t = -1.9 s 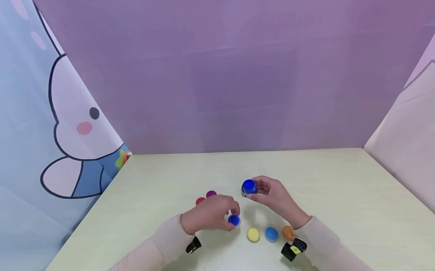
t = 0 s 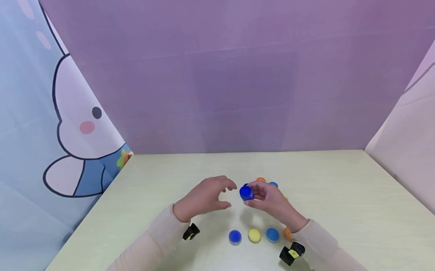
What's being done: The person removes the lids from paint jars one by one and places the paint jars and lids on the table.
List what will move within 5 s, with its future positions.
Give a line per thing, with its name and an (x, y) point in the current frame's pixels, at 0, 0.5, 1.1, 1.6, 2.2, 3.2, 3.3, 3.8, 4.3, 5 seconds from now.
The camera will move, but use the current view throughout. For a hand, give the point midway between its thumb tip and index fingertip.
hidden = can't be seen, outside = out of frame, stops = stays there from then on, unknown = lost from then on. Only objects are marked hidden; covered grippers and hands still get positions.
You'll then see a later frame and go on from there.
dark blue paint jar: (247, 193) (242, 198) (239, 203) (239, 206) (231, 193) stops
left hand: (232, 199) (240, 199) (242, 207) (241, 211) (232, 197) (233, 195) (234, 194) (224, 192) (216, 196) (218, 196)
right hand: (244, 196) (239, 200) (237, 206) (237, 207) (246, 200) (246, 200) (246, 200) (244, 200) stops

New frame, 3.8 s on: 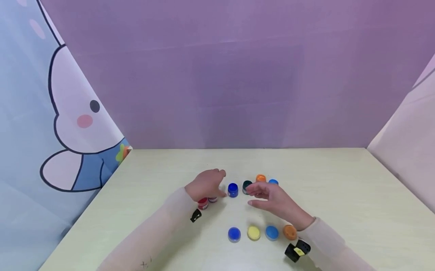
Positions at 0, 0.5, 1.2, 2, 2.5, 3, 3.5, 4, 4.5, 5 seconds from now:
purple paint jar: (213, 199) (213, 199) (217, 194) (237, 197) (240, 199) (243, 198) (244, 196) (245, 194) (245, 194) (247, 191)
purple jar lid: hidden (215, 190) (215, 188) (234, 190) (237, 193) (241, 192) (243, 190) (244, 188) (244, 187) (245, 184)
left hand: (224, 188) (216, 192) (218, 192) (238, 193) (240, 195) (243, 192) (243, 192) (244, 192) (243, 191) (245, 188)
right hand: (245, 197) (245, 196) (243, 196) (235, 195) (234, 195) (237, 195) (238, 194) (239, 192) stops

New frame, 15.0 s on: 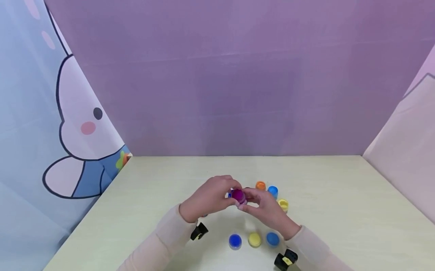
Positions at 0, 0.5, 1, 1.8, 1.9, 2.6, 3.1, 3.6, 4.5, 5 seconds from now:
left hand: (240, 199) (240, 198) (241, 194) (241, 192) (242, 192) (244, 193) (245, 194) (245, 192) stops

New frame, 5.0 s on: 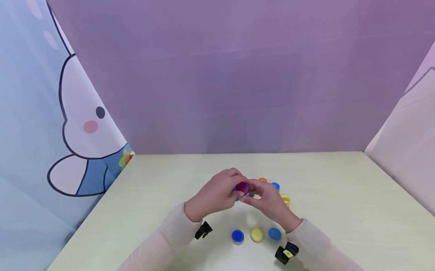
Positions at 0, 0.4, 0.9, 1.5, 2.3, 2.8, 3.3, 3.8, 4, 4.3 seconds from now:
purple jar lid: (241, 187) (241, 186) (241, 188) (238, 189) (230, 187) (229, 193) (221, 223) (220, 233) stops
left hand: (243, 189) (243, 190) (246, 194) (241, 193) (232, 190) (231, 195) (221, 227) (219, 238) (220, 238) (224, 213)

